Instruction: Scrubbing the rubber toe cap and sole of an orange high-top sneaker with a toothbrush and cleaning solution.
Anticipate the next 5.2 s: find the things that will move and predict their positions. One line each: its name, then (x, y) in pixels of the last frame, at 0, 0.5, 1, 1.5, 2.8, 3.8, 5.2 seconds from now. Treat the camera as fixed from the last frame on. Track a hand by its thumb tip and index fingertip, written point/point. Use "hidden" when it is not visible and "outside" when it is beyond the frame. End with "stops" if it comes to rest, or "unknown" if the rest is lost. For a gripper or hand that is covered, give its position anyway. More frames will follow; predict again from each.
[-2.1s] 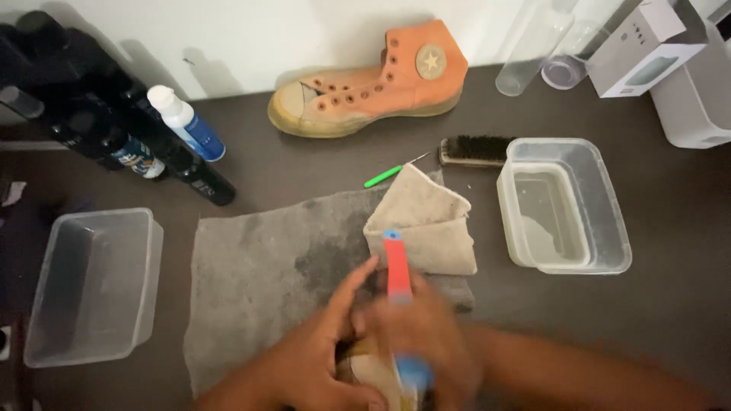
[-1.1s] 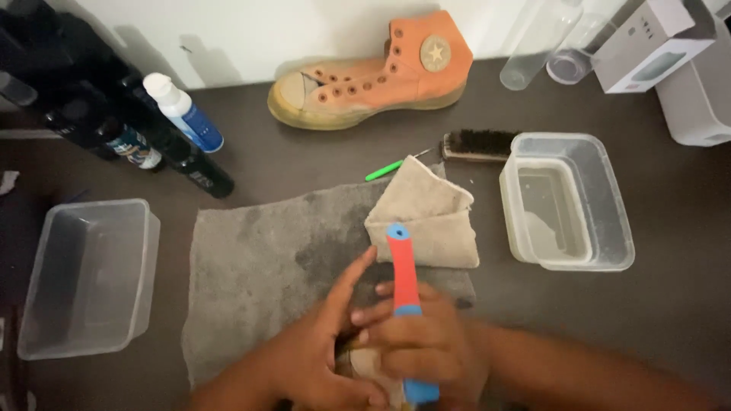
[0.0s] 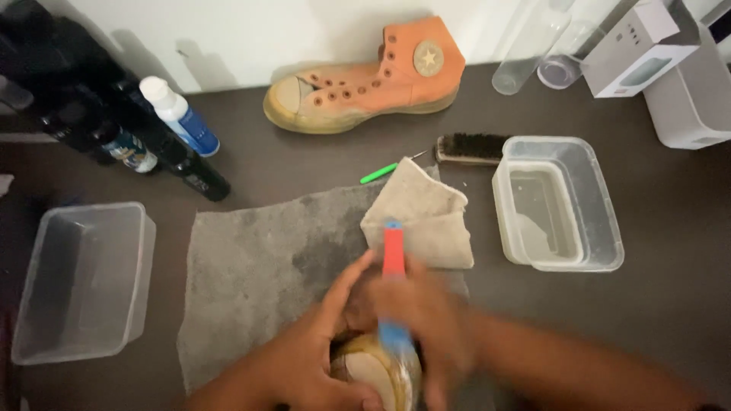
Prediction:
orange high-top sneaker: (375, 373) (374, 372) (372, 375) (370, 366) (311, 405) (313, 387) (324, 369)
red and blue scrub brush: (394, 288) (394, 290) (394, 298) (409, 246) (440, 281) (660, 266) (575, 235)
left hand: (375, 403)/(366, 252) (375, 400)/(364, 251) (374, 400)/(366, 252) (369, 391)/(355, 246) (354, 276)/(375, 286) (353, 266)/(365, 286) (330, 291)/(344, 297)
right hand: (425, 392)/(365, 321) (426, 396)/(365, 315) outside/(369, 328) (425, 339)/(366, 278) (452, 285)/(437, 268) (673, 291)/(659, 260) (587, 250)/(571, 227)

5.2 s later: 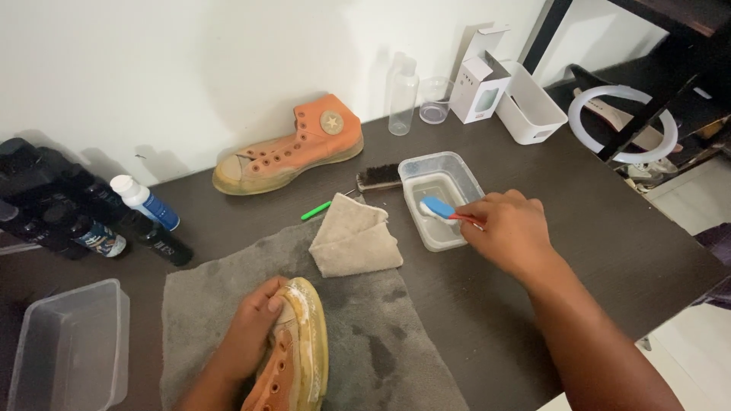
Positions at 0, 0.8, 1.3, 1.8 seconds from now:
red and blue scrub brush: (459, 217) (460, 218) (460, 217) (471, 205)
right hand: (468, 224)/(457, 213) (467, 224)/(456, 216) (463, 225)/(457, 219) (484, 211)/(471, 202)

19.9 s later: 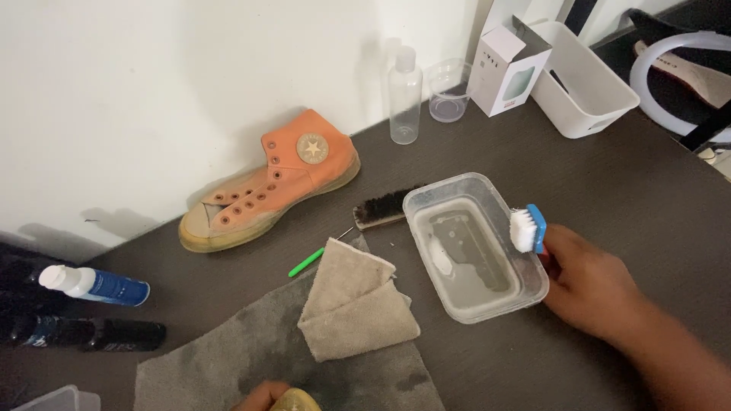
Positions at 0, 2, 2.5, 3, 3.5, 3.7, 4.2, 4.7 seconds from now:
orange high-top sneaker: hidden hidden hidden (292, 407) outside outside outside outside
red and blue scrub brush: (539, 247) (549, 239) (542, 244) (556, 235) (624, 285) (535, 345) (315, 316) (275, 379)
right hand: (528, 275)/(543, 264) (542, 255)/(544, 247) (542, 255)/(534, 242) (551, 246)/(561, 253) (586, 279)/(576, 262) (520, 339)/(513, 306) (328, 306)/(293, 297) outside/(262, 366)

